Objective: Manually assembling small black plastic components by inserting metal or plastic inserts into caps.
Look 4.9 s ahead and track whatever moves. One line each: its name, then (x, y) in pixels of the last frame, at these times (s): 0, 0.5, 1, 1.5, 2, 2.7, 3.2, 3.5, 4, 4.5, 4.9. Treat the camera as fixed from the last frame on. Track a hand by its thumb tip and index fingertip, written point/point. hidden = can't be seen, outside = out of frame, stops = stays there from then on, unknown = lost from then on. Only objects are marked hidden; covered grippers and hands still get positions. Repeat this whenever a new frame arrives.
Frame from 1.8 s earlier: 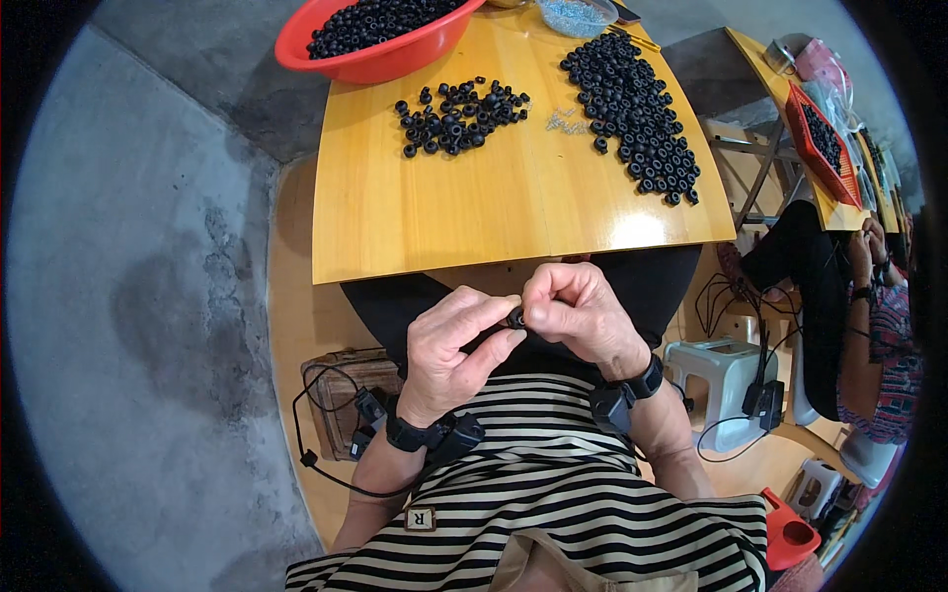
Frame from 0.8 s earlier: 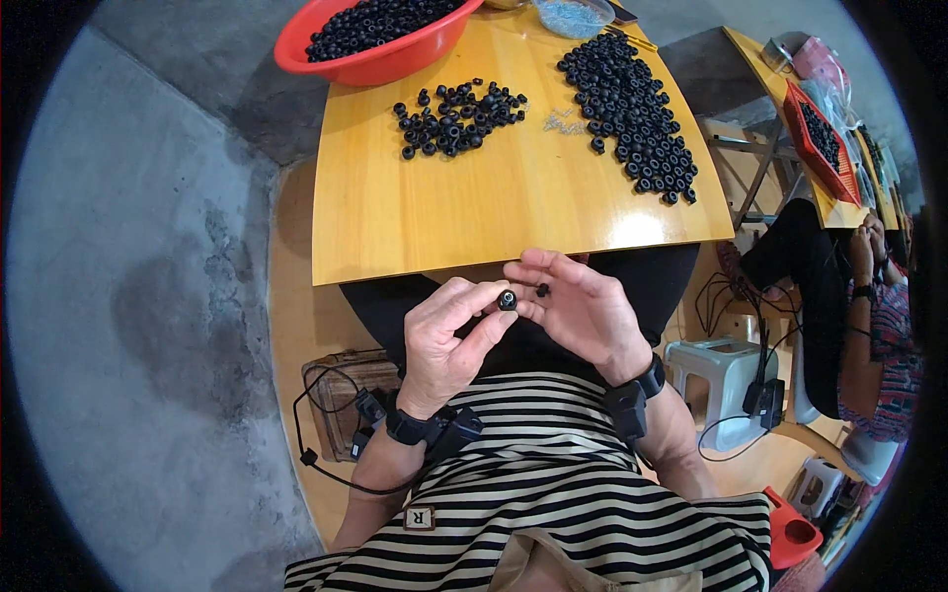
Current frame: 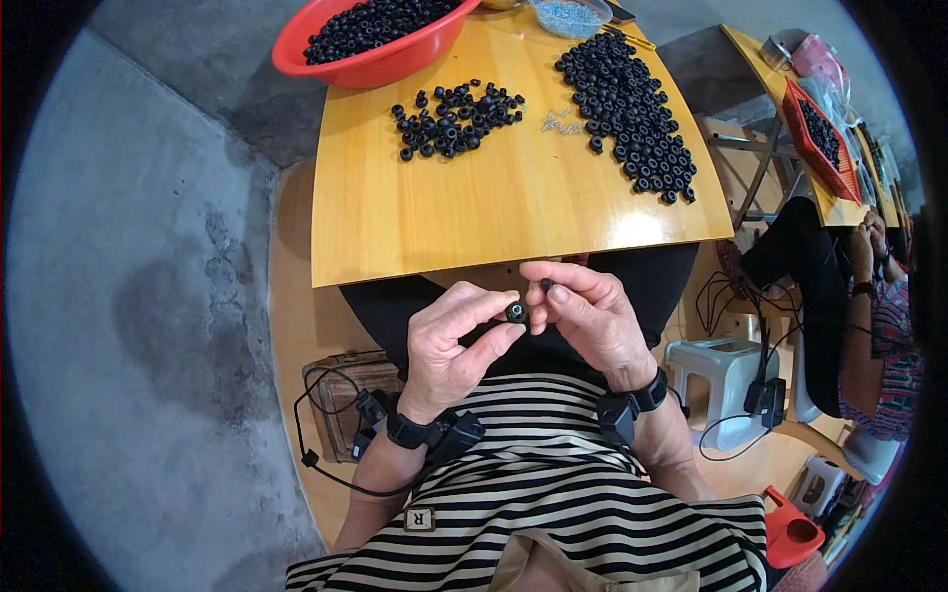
small black plastic insert: (545, 286) (538, 294) (537, 288) (542, 289) (538, 314) stops
right hand: (556, 289)/(531, 265) (548, 306)/(540, 281) (545, 299)/(539, 276) (548, 301)/(541, 277) (539, 326)/(537, 306) stops

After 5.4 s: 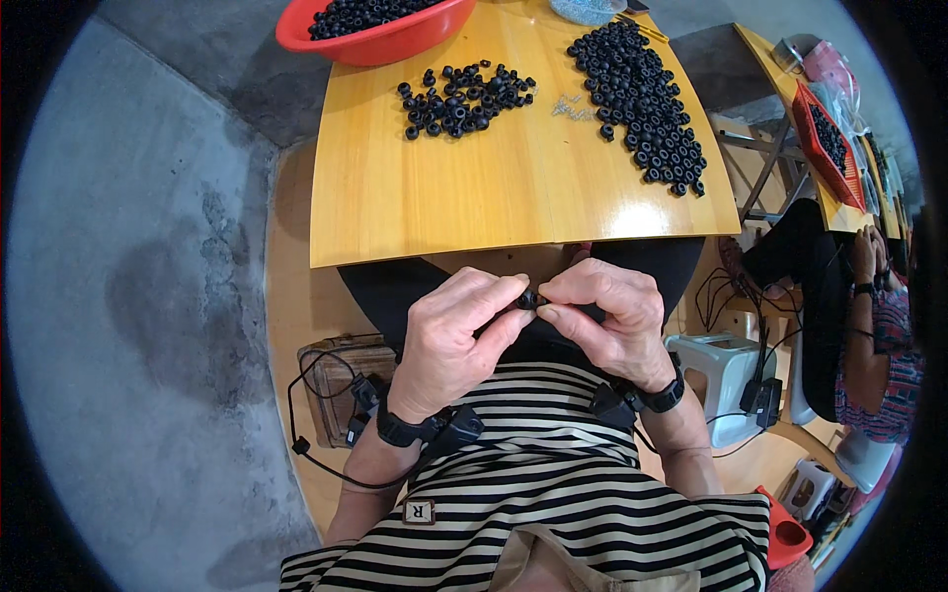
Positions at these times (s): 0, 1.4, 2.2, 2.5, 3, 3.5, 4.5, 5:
black plastic cap: (526, 299) (541, 318) hidden hidden hidden hidden hidden (638, 156)
left hand: (520, 315)/(524, 278) (530, 332)/(543, 301) (534, 350)/(547, 327) (538, 349)/(545, 328) (536, 344)/(538, 324) (529, 352)/(530, 336) (511, 324)/(515, 294) (455, 217)/(452, 209)
right hand: (543, 315)/(550, 296) (551, 337)/(538, 305) (532, 347)/(537, 345) (529, 345)/(543, 343) (521, 339)/(545, 337) (512, 344)/(522, 345) (513, 302)/(509, 322) (629, 164)/(643, 155)

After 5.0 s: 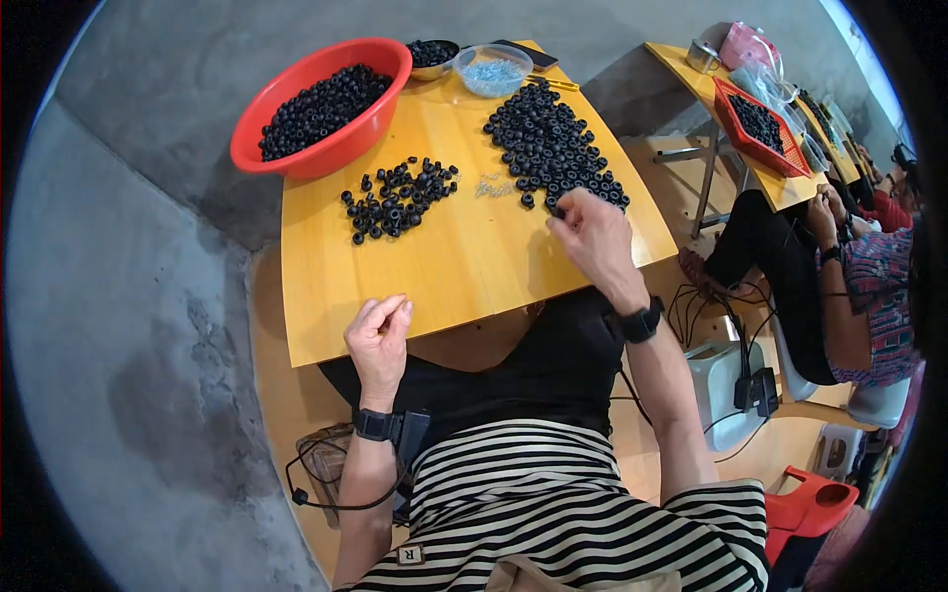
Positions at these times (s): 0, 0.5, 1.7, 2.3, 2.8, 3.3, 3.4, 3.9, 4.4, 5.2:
black plastic cap: hidden (572, 183) (460, 276) (446, 283) (440, 283) (443, 285) stops
left hand: (407, 306)/(403, 299) (410, 307)/(406, 300) (438, 306)/(429, 282) (449, 295)/(443, 277) (443, 293)/(438, 277) (447, 295)/(441, 280) stops
right hand: (553, 223)/(564, 211) (568, 187)/(579, 176) (461, 271)/(457, 268) (455, 279)/(447, 280) (469, 233)/(472, 210) (456, 252)/(464, 206) (460, 250)/(465, 206) (487, 233)/(487, 203) (516, 213)/(514, 207) (513, 219)/(520, 216)

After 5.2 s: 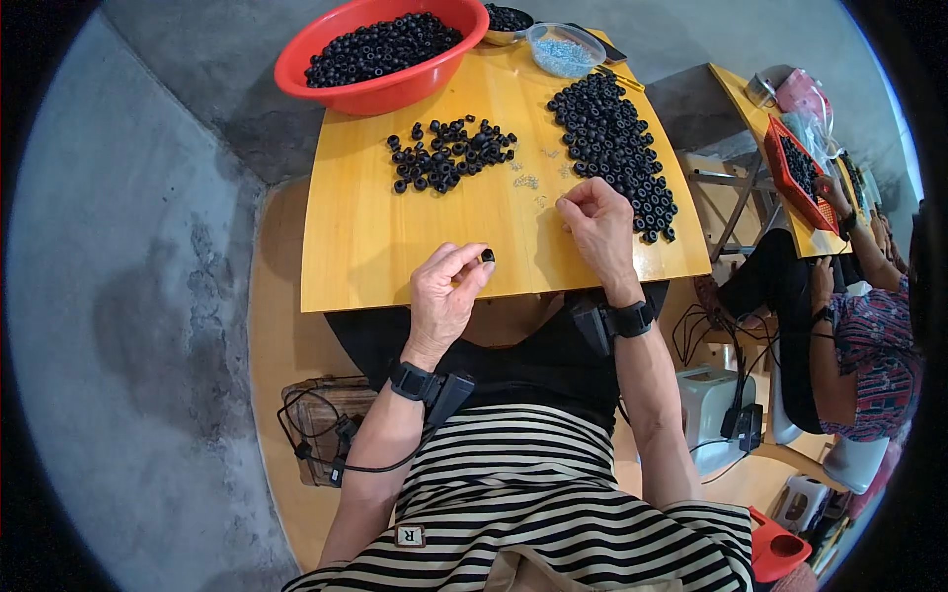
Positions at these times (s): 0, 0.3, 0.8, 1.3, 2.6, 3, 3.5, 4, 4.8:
black plastic cap: (487, 256) (488, 256) (491, 285) (493, 301) (460, 301) (451, 294) stops
small metal spring: hidden (553, 218) (502, 290) (501, 301) (461, 301) (452, 295) stops
left hand: (490, 266)/(486, 250) (490, 267)/(485, 249) (491, 299)/(489, 275) (494, 313)/(491, 287) (462, 316)/(458, 291) (453, 311)/(447, 287) stops
right hand: (563, 202)/(570, 200) (561, 211)/(557, 211) (515, 290)/(506, 282) (508, 306)/(506, 298) (518, 220)/(493, 235) (495, 203)/(487, 177) (498, 234)/(473, 198) (473, 211)/(452, 181) (463, 220)/(448, 205)

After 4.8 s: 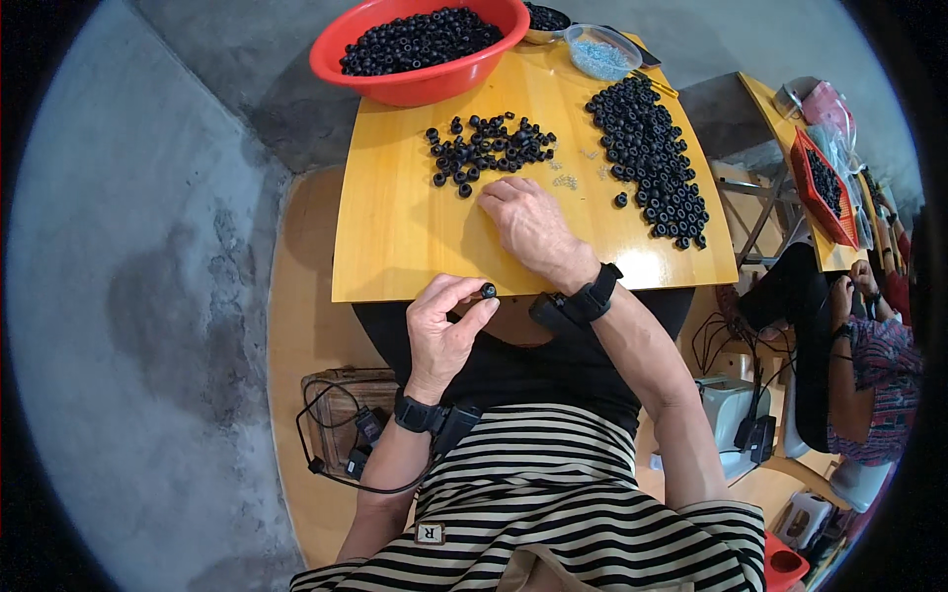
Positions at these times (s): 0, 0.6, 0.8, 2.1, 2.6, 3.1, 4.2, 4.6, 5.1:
black plastic cap: (487, 290) (488, 290) (488, 292) (493, 292) (496, 291) (492, 294) (487, 294) (487, 303) (535, 339)
small metal spring: (490, 292) (491, 292) (489, 292) (495, 293) (497, 291) (493, 294) (489, 294) (489, 304) (537, 339)
small black plastic insert: hidden (512, 199) (510, 200) (485, 198) (485, 198) hidden (464, 191) (526, 267) (555, 310)
black plastic cap: (505, 195) (505, 195) (528, 202) (514, 199) stops
left hand: (492, 304)/(486, 282) (493, 304)/(487, 283) (491, 305)/(486, 284) (495, 303)/(489, 282) (496, 302)/(490, 282) (493, 305)/(488, 283) (490, 306)/(482, 284) (494, 317)/(490, 291) (536, 357)/(534, 320)
right hand: (500, 218)/(485, 202) (543, 208)/(541, 189) (516, 208)/(518, 193) (830, 483)/(796, 525) (793, 554)/(769, 572) (494, 200)/(493, 191) (469, 220)/(467, 214) (523, 269)/(518, 262) (559, 318)/(550, 303)

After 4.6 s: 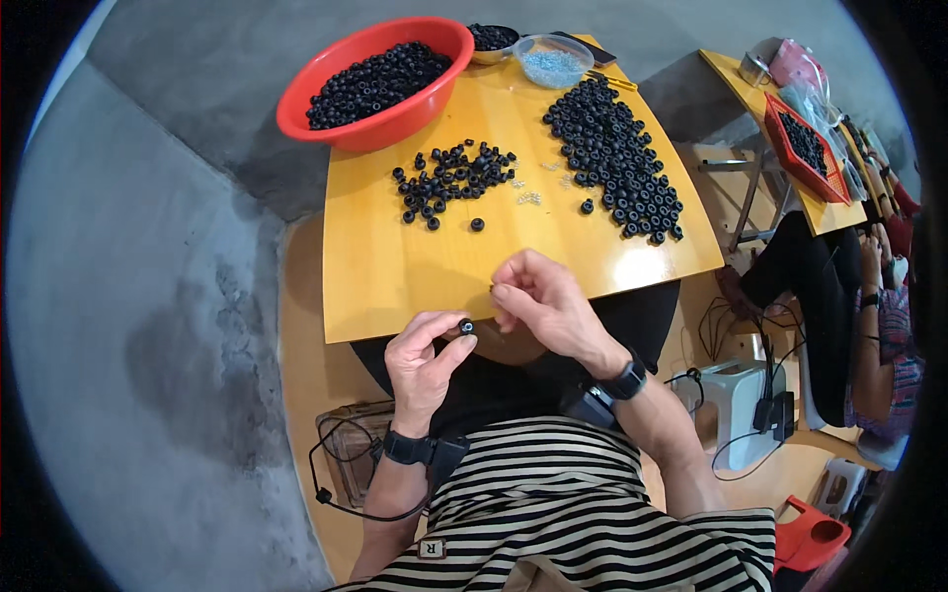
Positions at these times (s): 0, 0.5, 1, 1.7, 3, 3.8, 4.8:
black plastic cap: (465, 327) (510, 356) (514, 356) (515, 360) (516, 362) (516, 361) (541, 377)
small metal spring: (467, 327) (511, 356) (514, 357) (516, 359) hidden hidden hidden
small black plastic insert: (493, 289) (520, 326) (535, 335) (529, 354) (526, 359) (524, 360) hidden
left hand: (473, 339)/(465, 315) (513, 373)/(505, 338) (518, 375)/(510, 340) (517, 379)/(508, 347) (519, 378)/(510, 345) (519, 376)/(513, 346) (537, 392)/(542, 363)
right hand: (493, 290)/(489, 284) (530, 334)/(520, 320) (540, 340)/(533, 324) (533, 365)/(530, 346) (530, 370)/(529, 351) (533, 370)/(531, 351) (555, 384)/(529, 369)

